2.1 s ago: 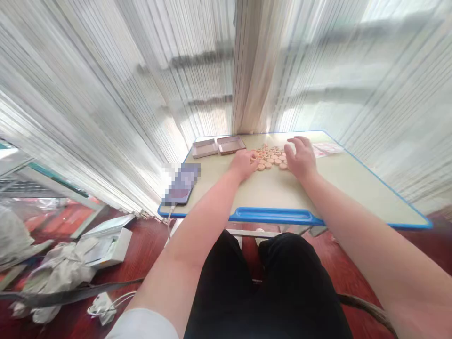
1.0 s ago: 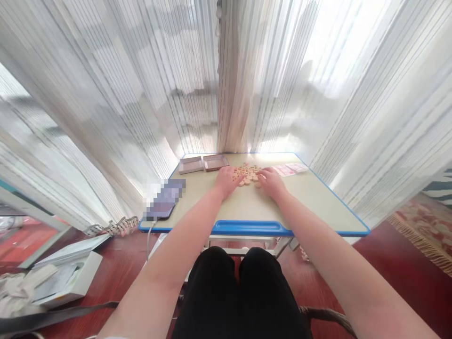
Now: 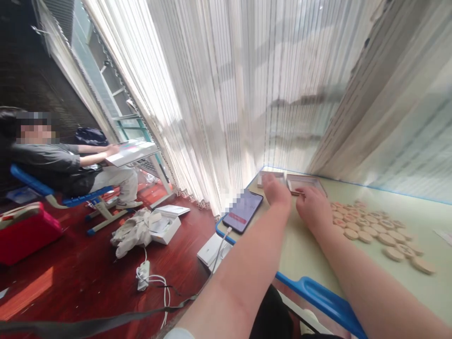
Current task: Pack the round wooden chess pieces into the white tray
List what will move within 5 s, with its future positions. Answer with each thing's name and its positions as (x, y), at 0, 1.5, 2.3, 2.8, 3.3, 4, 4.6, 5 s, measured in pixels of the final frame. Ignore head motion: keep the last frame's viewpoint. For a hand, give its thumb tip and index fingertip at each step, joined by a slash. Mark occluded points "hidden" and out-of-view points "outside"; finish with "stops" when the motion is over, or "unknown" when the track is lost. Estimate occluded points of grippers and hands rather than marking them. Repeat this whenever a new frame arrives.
white tray: (271, 179) (326, 187) (371, 284) (366, 288) stops
round wooden chess piece: hidden hidden (355, 239) (355, 239) (355, 239) (358, 239) (361, 246) (363, 239)
left hand: (278, 187)/(270, 173) (322, 204)/(332, 203) (319, 194)/(318, 207) (323, 198)/(317, 208) (324, 200)/(318, 210) (330, 204)/(321, 215) stops

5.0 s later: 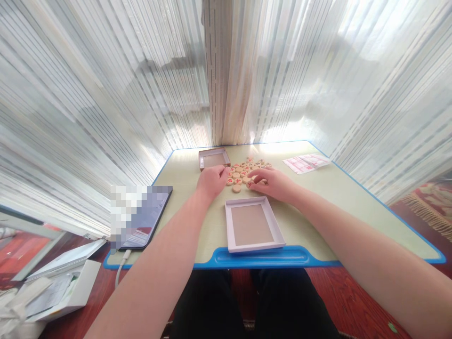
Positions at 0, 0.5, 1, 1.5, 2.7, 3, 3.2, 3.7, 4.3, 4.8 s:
left hand: (228, 167)/(224, 179) (232, 169)/(228, 182) (233, 170)/(227, 182) (231, 173)/(227, 184) (235, 181)/(232, 189) (237, 179)/(232, 189) (237, 180)/(231, 189) (239, 181)/(233, 189) (245, 184)/(235, 189) (244, 184)/(239, 188)
right hand: (251, 185)/(246, 177) (249, 186)/(249, 183) (260, 185)/(261, 184) (259, 181)/(262, 188) (259, 177)/(257, 179) (257, 179)/(257, 179) (257, 178)/(259, 183) (261, 175)/(261, 180) (272, 190)/(267, 189) (268, 186)/(264, 185)

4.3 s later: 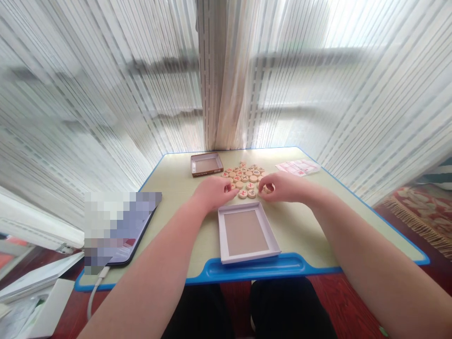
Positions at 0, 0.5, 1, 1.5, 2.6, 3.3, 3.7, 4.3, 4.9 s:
left hand: (239, 190)/(229, 195) (237, 190)/(233, 194) (236, 188)/(230, 195) (235, 188)/(230, 194) (228, 191)/(232, 190) (233, 195)/(234, 193) (233, 195)/(234, 192) (231, 189)/(227, 195) (230, 186)/(230, 186)
right hand: (265, 196)/(261, 195) (261, 192)/(257, 191) (258, 186)/(257, 190) (263, 187)/(263, 185) (261, 183)/(262, 186) (244, 192)/(242, 193) (244, 190)/(242, 192) (243, 192)/(239, 187) (242, 193)/(238, 193)

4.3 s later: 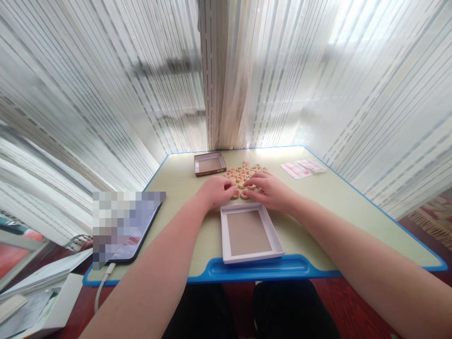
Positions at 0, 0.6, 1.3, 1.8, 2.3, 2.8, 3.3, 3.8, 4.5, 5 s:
left hand: (234, 188)/(230, 195) (233, 185)/(233, 186) (226, 186)/(236, 187) (226, 187)/(236, 188) (227, 186)/(235, 184) (227, 186)/(237, 185) (225, 186)/(237, 183) (225, 187)/(237, 181) (228, 188)/(237, 182) (229, 189)/(238, 181)

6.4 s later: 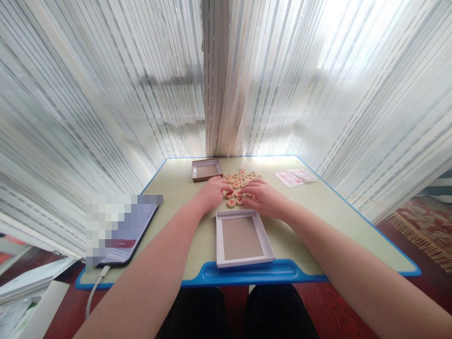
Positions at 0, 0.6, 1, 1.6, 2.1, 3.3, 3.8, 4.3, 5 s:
left hand: (218, 193)/(233, 191) (218, 194)/(234, 190) (220, 194)/(234, 188) (223, 193)/(234, 189) (222, 193)/(232, 190) (220, 191)/(230, 184) (221, 192)/(229, 182) (223, 189)/(229, 181) (238, 190)/(235, 187)
right hand: (241, 200)/(237, 196) (242, 198)/(239, 198) (243, 197)/(240, 196) (242, 197)/(239, 196) (243, 197)/(240, 195) (243, 198)/(241, 198) (243, 199)/(240, 199) (243, 199)/(241, 199) (272, 180)/(265, 181)

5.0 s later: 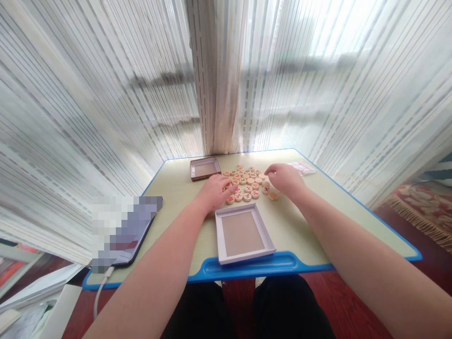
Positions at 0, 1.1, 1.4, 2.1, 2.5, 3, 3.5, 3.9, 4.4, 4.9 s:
white tray: (242, 233) (242, 233) (242, 233) (242, 233) (242, 233) (242, 233) (246, 230) (251, 228) (254, 231) (254, 231)
left hand: (236, 186)/(234, 183) (232, 182)/(234, 183) (233, 184)/(235, 188) (211, 170)/(217, 173) (229, 179)/(229, 173) (228, 181)/(232, 182) (228, 180)/(230, 182) (226, 180)/(230, 181) (222, 184)/(231, 181) (227, 187)/(230, 188)
right hand: (271, 173)/(264, 175) (249, 185)/(245, 187) (250, 184)/(246, 185) (254, 182)/(248, 183) (251, 184)/(247, 184) (240, 202)/(239, 197) (250, 204)/(243, 207) (248, 201)/(241, 207) (243, 197)/(239, 201) (242, 206)/(242, 206)

